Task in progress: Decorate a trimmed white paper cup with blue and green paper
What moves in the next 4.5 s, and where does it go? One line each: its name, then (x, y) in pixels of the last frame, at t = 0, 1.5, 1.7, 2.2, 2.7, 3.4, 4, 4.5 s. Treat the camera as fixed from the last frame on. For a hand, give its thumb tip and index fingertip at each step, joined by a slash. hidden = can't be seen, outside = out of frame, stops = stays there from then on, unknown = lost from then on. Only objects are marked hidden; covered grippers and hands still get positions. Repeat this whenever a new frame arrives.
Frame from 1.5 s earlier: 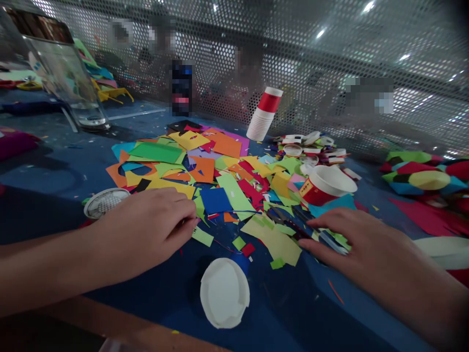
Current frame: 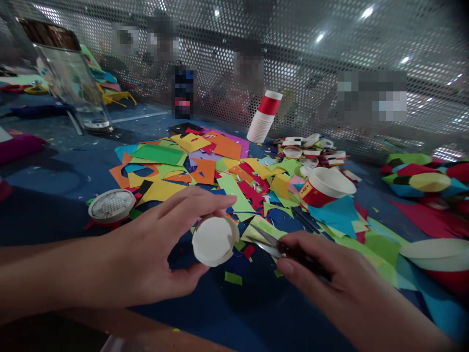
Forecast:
trimmed white paper cup: (215, 241) hidden hidden hidden hidden (212, 243) (208, 253) (208, 255)
dark red thread snips: (287, 252) (286, 267) (286, 267) (285, 267) (282, 263) (263, 255) (259, 253) (259, 254)
left hand: (196, 255)/(229, 206) (194, 272)/(239, 257) (190, 274)/(239, 259) (196, 273)/(236, 257) unknown
right hand: (271, 254)/(269, 254) (256, 262)/(267, 287) (253, 260)/(267, 290) (251, 262)/(267, 292) (254, 263)/(271, 288) (251, 258)/(257, 279) (250, 252)/(251, 274) (251, 252)/(250, 272)

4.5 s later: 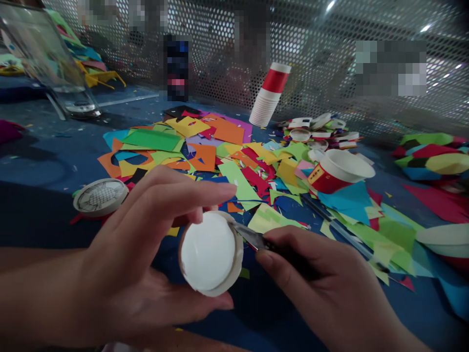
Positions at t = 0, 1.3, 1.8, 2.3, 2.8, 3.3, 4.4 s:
trimmed white paper cup: (210, 253) (224, 272) stops
light green paper strip: hidden hidden (207, 229) (208, 235) (207, 231) (207, 234) (210, 215)
dark red thread snips: (271, 248) (317, 210) (324, 270) (316, 278) stops
left hand: (232, 285)/(234, 199) (188, 284)/(255, 224) (193, 212)/(204, 218) (200, 222)/(195, 230) (198, 220)/(204, 223) (198, 220)/(194, 229) (201, 207)/(215, 213)
right hand: (259, 245)/(258, 266) (300, 210)/(298, 193) (309, 273)/(297, 257) (313, 237)/(297, 225) (256, 267)/(255, 258) (265, 251)/(252, 255) (285, 225)/(273, 213)

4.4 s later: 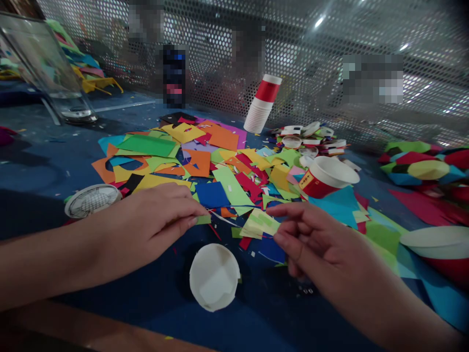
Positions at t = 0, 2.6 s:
light green paper strip: (203, 220) (251, 283)
small blue paper piece: (273, 249) (261, 317)
left hand: (194, 212)/(209, 218) (243, 261)/(244, 262)
right hand: (275, 229)/(264, 218) outside

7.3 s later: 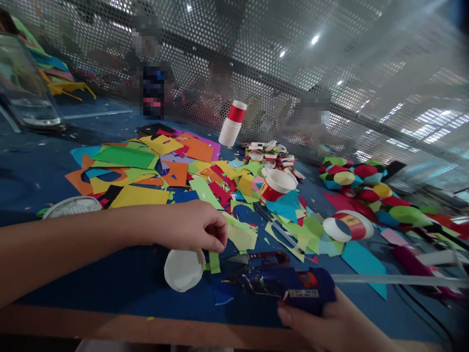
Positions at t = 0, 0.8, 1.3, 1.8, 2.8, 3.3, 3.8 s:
light green paper strip: (215, 262) (213, 265) (220, 261) (206, 284) (198, 289) stops
left hand: (218, 249)/(217, 251) (215, 251)/(223, 250) (216, 253)/(226, 245) (197, 265)/(212, 296) (197, 268)/(212, 306) stops
right hand: (267, 311)/(284, 307) (269, 307)/(289, 314) (273, 308)/(290, 318) (273, 305)/(275, 297) (272, 302)/(267, 282) (277, 308)/(272, 299) (277, 304)/(274, 306)

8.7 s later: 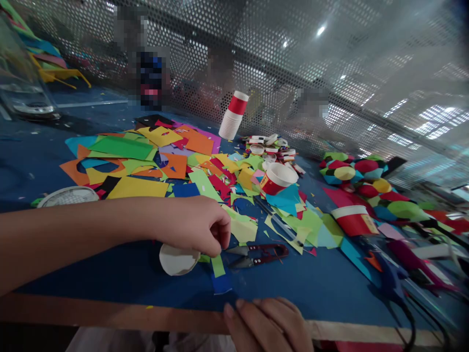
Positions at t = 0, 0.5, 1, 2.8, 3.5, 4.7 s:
left hand: (210, 252)/(220, 252) (219, 252)/(223, 256) (223, 245)/(228, 246) (214, 254)/(230, 256) stops

